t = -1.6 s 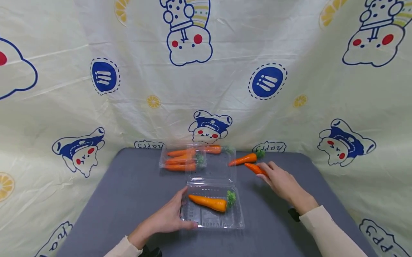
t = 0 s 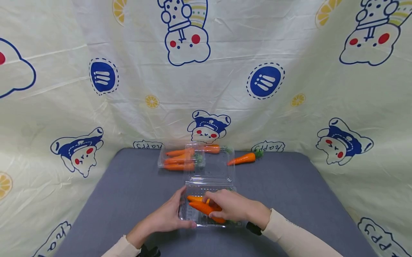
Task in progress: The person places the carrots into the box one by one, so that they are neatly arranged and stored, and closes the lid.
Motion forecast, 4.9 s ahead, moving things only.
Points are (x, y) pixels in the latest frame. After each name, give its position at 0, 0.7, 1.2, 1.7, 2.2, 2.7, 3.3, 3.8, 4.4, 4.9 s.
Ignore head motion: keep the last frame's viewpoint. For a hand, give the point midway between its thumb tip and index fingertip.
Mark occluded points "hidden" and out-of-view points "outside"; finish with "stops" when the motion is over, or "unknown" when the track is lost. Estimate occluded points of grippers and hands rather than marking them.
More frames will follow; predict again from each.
orange toy carrot: (244, 158) (244, 158) (244, 158) (244, 158) (244, 158) (242, 160) (241, 160) (243, 162) (252, 156) (251, 153)
right hand: (213, 209) (216, 215) (221, 202) (229, 189) (241, 173) (248, 159) (250, 160) (253, 162) (259, 158) (258, 156)

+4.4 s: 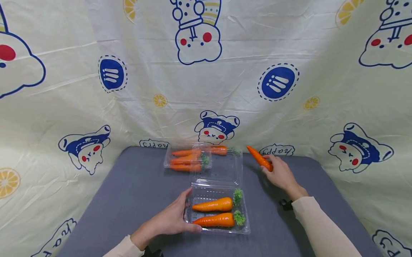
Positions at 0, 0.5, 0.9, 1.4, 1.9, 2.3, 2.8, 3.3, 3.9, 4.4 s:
orange toy carrot: (261, 159) (261, 157) (255, 156) (244, 159) (233, 163) (219, 178) (214, 197) (214, 198) (209, 196) (209, 196)
right hand: (268, 161) (267, 160) (260, 159) (249, 160) (238, 165) (225, 180) (225, 196) (226, 190) (246, 154) (247, 151)

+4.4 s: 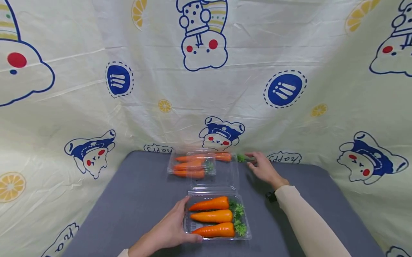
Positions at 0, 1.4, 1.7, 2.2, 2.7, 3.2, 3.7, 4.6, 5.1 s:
orange toy carrot: (223, 156) (234, 162) (240, 165) (245, 167) (244, 166) (247, 167) (256, 163) (245, 161) (235, 169)
right hand: (252, 158) (257, 169) (264, 173) (266, 172) (253, 167) (256, 169) (264, 165) (253, 165) (240, 174)

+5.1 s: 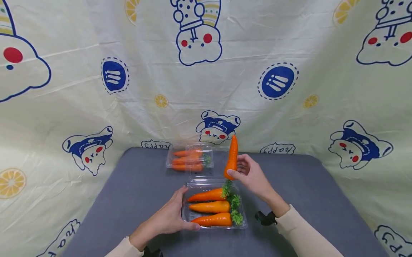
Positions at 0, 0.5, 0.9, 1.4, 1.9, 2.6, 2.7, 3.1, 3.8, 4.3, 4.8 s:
orange toy carrot: (232, 160) (219, 178) (215, 187) (214, 197) (213, 200) stops
left hand: (202, 204) (202, 203) (202, 202) (202, 203) (201, 203) (202, 202) (202, 199) (195, 189) (193, 185) (193, 188) (193, 189)
right hand: (237, 165) (225, 183) (223, 192) (225, 199) (223, 200) (244, 181) (244, 183) (243, 184) (244, 185) stops

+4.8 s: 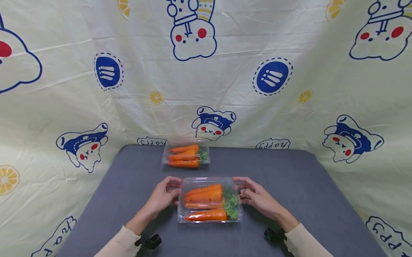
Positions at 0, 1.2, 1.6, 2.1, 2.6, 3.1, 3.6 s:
left hand: (189, 184) (189, 200) (190, 201) (190, 202) (191, 203) stops
right hand: (242, 182) (244, 200) (243, 202) (243, 202) (243, 202) (245, 205) (246, 206)

